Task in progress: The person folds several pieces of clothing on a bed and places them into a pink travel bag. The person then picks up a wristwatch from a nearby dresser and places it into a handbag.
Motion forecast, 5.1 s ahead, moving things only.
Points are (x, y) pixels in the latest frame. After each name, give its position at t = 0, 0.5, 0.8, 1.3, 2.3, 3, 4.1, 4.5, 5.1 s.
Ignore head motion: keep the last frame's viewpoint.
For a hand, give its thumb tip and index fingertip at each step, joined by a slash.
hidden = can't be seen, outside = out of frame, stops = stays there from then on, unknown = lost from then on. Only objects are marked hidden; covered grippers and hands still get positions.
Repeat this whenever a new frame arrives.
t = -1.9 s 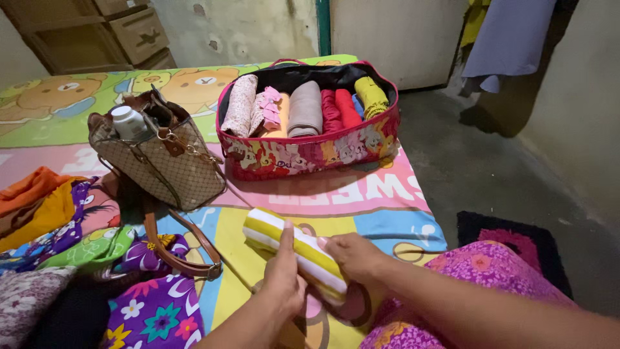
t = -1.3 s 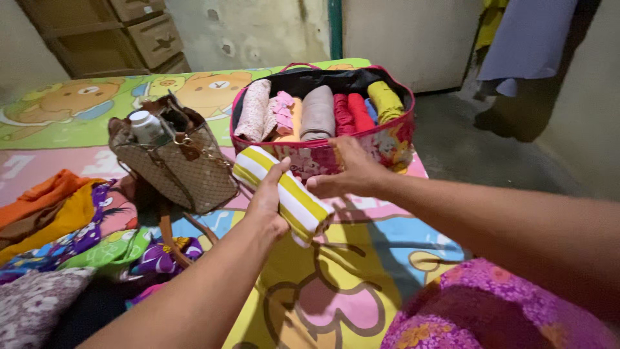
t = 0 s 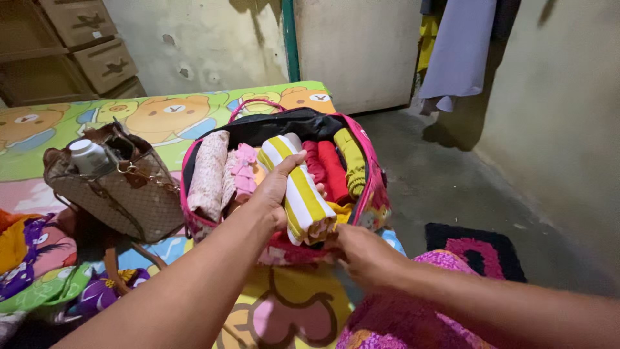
rolled yellow and white striped garment: (297, 188) (310, 161) (310, 156) (335, 150) (340, 160) (340, 168) (334, 173) (295, 118) (295, 118)
pink travel bag: (286, 192) (283, 188) (283, 188) (283, 188) (283, 188) (292, 175) (290, 183) (290, 190) (289, 190)
left hand: (303, 152)/(307, 170) (306, 125)/(319, 140) (308, 122)/(326, 145) (315, 212)/(301, 184) (260, 194)/(256, 183) (345, 171)/(331, 150) (333, 171)/(333, 169) (210, 163)/(190, 160) (183, 244)/(208, 239)
right hand: (331, 261)/(311, 252) (331, 150)/(306, 170) (325, 141)/(309, 157) (332, 160)/(334, 148) (330, 173)/(334, 154) (335, 133)/(327, 132) (372, 130)/(374, 143) (406, 176)/(374, 188) (397, 194)/(371, 206)

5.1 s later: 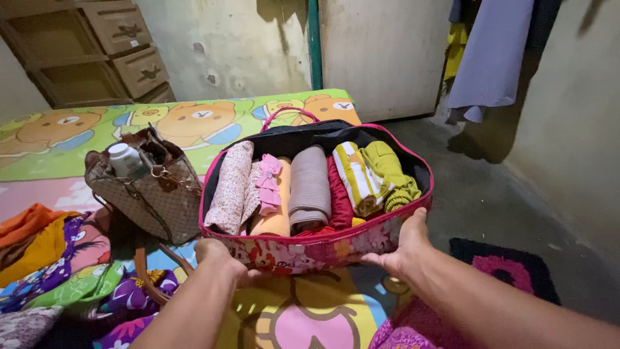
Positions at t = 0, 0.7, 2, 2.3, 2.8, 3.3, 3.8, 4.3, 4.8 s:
pink travel bag: (316, 202) (302, 160) (292, 140) stops
brown patterned handbag: (145, 189) (145, 189) (145, 189) (156, 190) (168, 188) (227, 206) (282, 206) (269, 214) (269, 214)
left hand: (205, 247)/(229, 243) (223, 194)/(242, 189) (149, 203)/(94, 185) (156, 190)/(146, 176) (177, 184)/(170, 185) (254, 173)/(217, 207) (382, 179)/(332, 187) (430, 186)/(359, 155) (407, 203)/(357, 182)
right hand: (423, 207)/(393, 219) (373, 169)/(353, 175) (295, 195)/(293, 204) (266, 209)/(266, 216) (298, 220)/(297, 228) (295, 237)/(299, 214) (334, 211)/(322, 195) (349, 204)/(333, 192) (350, 234)/(336, 232)

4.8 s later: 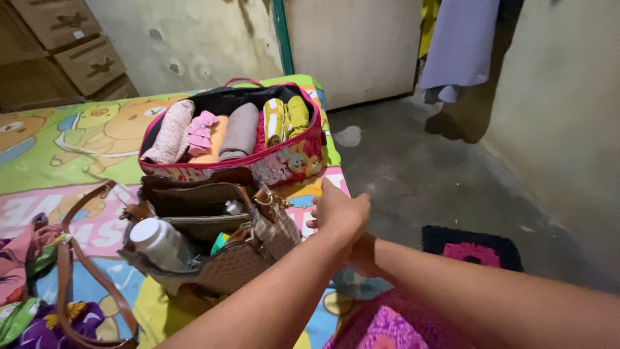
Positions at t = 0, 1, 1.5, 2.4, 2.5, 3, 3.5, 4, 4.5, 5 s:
left hand: (369, 200)/(318, 179) (340, 164)/(322, 178) (311, 94)/(294, 117) (291, 26)/(274, 53) (288, 27)/(270, 52) (250, 12)/(237, 32) (221, 27)/(213, 42) (203, 3)/(195, 24) (179, 7)/(174, 27) (120, 10)/(117, 30)
right hand: (311, 236)/(299, 233) (361, 183)/(355, 182) (335, 111)/(330, 114) outside outside unknown

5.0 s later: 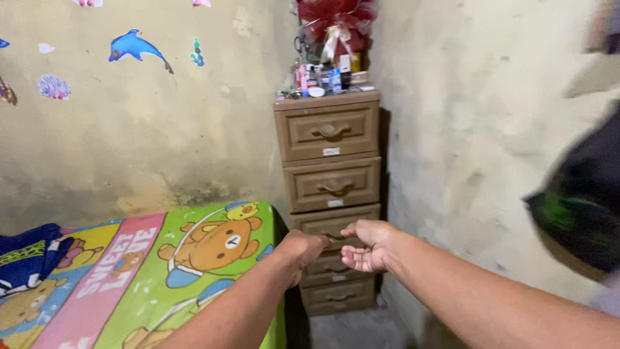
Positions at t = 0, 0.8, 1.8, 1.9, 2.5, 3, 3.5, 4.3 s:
left hand: (331, 240)/(318, 249) (300, 176)/(290, 187) (295, 127)/(297, 131) (295, 129)/(297, 132) (292, 134)/(295, 138) (277, 140)/(280, 144) (277, 139)/(278, 144) (271, 110)/(281, 113)
right hand: (343, 232)/(348, 240) (356, 168)/(354, 169) (305, 91)/(304, 82) (304, 94)/(303, 82) (281, 70)/(282, 67) (285, 105)/(285, 100) (287, 103)/(286, 98) (286, 100)/(281, 93)

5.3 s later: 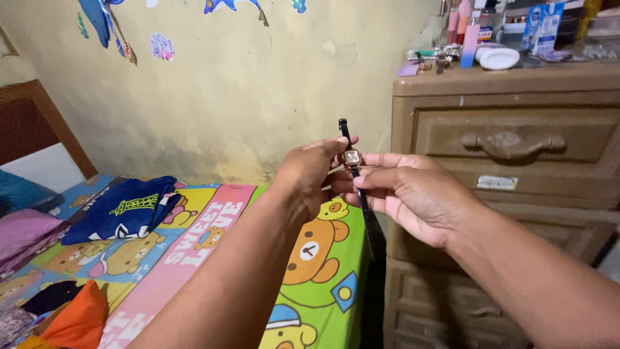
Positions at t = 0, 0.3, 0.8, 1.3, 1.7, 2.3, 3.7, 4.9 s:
wristwatch with black strap: (352, 158) (341, 185) (340, 220) outside outside hidden hidden outside
left hand: (340, 141)/(356, 142) (332, 165)/(348, 163) (325, 194)/(352, 191) (237, 343)/(274, 332) outside unknown
right hand: (363, 177)/(347, 164) (348, 214)/(334, 190) (352, 247)/(333, 224) outside outside unknown

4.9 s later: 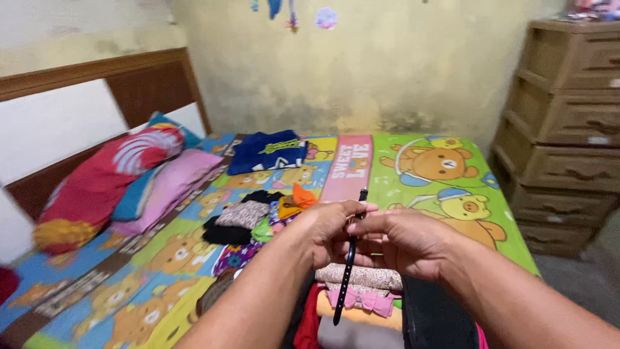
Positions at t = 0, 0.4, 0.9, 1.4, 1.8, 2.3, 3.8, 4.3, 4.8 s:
brown patterned handbag: (215, 296) (215, 296) (215, 296) (215, 296) (215, 296) (215, 296) (264, 338) (266, 341) (260, 342)
wristwatch with black strap: (356, 223) (356, 227) (384, 289) outside outside (262, 264) outside outside hidden
left hand: (363, 206)/(377, 213) (368, 215)/(384, 219) (405, 279)/(429, 289) outside (338, 343)/outside (281, 254)/(272, 268) (270, 331)/(280, 331) (254, 333)/(279, 316) (250, 336)/(277, 314)
right hand: (354, 228)/(349, 224) (354, 227)/(350, 224) (367, 293)/(366, 291) outside outside (255, 262)/(252, 263) (274, 336)/(272, 343) outside (288, 330)/(283, 331)

